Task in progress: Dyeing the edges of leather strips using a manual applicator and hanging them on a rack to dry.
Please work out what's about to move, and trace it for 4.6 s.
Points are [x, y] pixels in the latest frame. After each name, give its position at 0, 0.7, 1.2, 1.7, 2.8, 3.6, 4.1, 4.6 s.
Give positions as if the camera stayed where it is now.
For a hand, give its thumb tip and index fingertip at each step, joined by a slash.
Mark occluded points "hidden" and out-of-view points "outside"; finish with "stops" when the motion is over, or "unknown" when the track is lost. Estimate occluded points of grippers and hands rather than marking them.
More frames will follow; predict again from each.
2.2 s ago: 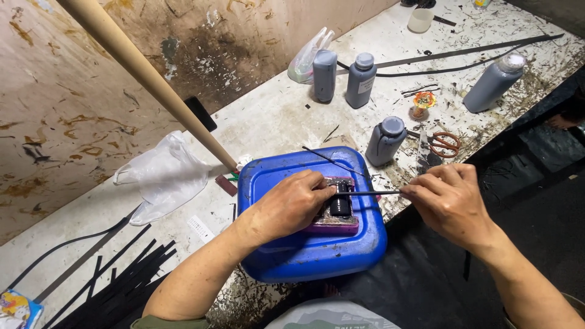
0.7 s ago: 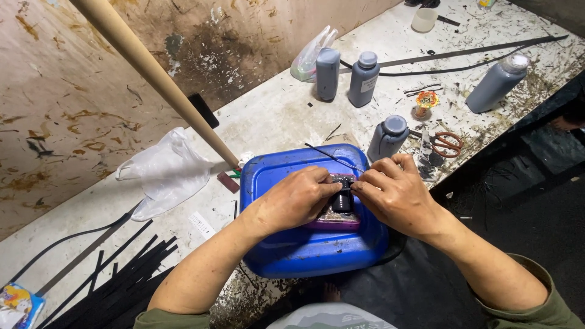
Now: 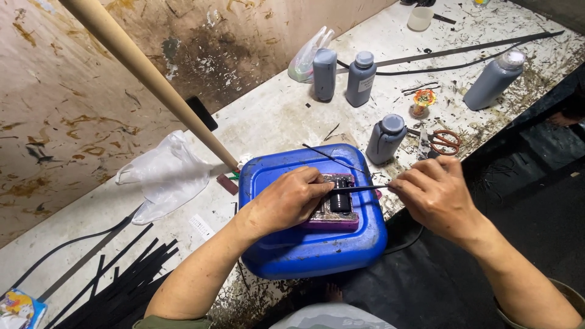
long black leather strip: [366, 187] [393, 190] [345, 188] [338, 185] [384, 192] [388, 198] [341, 185] [345, 193]
right hand: [393, 183]/[395, 185] [444, 187]/[448, 187] [363, 190]/[361, 182] [345, 186]/[349, 185] [425, 192]/[430, 191] [434, 208]/[434, 198] [350, 189]/[349, 185] [356, 191]/[359, 190]

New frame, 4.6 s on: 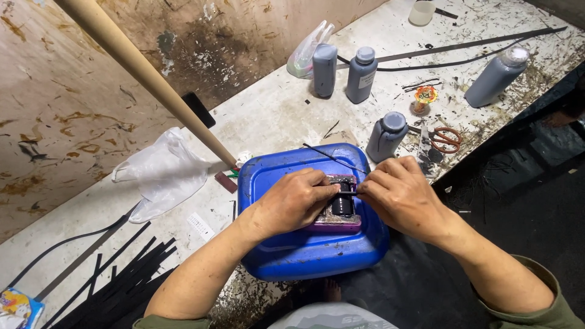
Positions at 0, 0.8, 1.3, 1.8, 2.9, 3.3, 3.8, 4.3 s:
long black leather strip: [349, 194] [391, 191] [410, 188] [424, 191] [437, 193] [462, 189] [480, 176] [477, 170]
left hand: [328, 195]/[339, 193] [330, 198]/[339, 191] [331, 197]/[339, 191] [327, 196]/[334, 198] [330, 195]/[334, 197] [343, 195]/[349, 195] [363, 187]/[353, 193] [361, 187]/[353, 193]
right hand: [360, 191]/[364, 190] [419, 190]/[425, 188] [450, 185]/[453, 185] [467, 188]/[470, 188] [474, 192]/[479, 192] [503, 188]/[508, 190] [523, 181]/[530, 183] [520, 179]/[530, 177]

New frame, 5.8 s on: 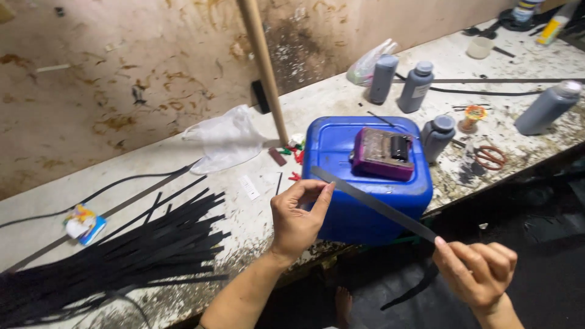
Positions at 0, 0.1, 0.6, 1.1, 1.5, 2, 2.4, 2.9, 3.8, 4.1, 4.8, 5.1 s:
long black leather strip: [398, 217] [384, 226] [355, 255] [346, 269] [345, 275] [340, 279] [331, 290] [323, 298] [286, 301] [282, 313] [265, 319] outside
left hand: [333, 188]/[329, 188] [322, 197]/[312, 200] [295, 241]/[287, 233] [285, 265]/[275, 261] [282, 273]/[273, 266] [268, 271]/[263, 267] [262, 299]/[252, 297] [243, 315]/[236, 306] [234, 293]/[231, 289] [229, 298]/[221, 300] [219, 307]/[218, 306] [195, 320]/[200, 319]
right hand: [441, 242]/[436, 243] [428, 249]/[421, 251] [392, 262]/[390, 266] [378, 268]/[377, 272] [380, 271]/[379, 276] [373, 278]/[370, 281] [364, 284]/[361, 287] [361, 287]/[355, 293] [312, 311]/[311, 314] [298, 318]/[308, 323] [283, 324]/outside outside

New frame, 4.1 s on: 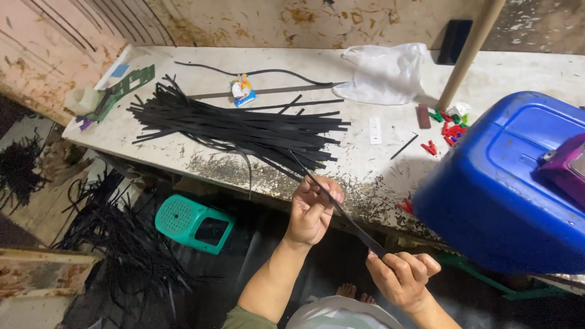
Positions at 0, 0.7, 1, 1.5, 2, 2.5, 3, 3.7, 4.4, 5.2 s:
long black leather strip: [363, 237] [348, 230] [332, 230] [293, 227] [277, 220] [276, 215] [294, 202] [287, 196] [292, 196] [285, 212]
left hand: [332, 195]/[326, 192] [325, 194]/[325, 193] [311, 189]/[313, 190] [286, 186]/[280, 188] [271, 171]/[267, 178] [260, 168]/[263, 174] [269, 158]/[269, 154] [248, 157]/[248, 152] [263, 168]/[264, 159] [265, 171]/[270, 169]
right hand: [370, 251]/[376, 261] [354, 246]/[362, 257] [346, 254]/[360, 256] [345, 243]/[353, 247] [336, 239]/[344, 241] [313, 246]/[323, 228] [301, 225]/[310, 221] [302, 216]/[314, 222] [310, 219]/[324, 223] [303, 242]/[313, 207]

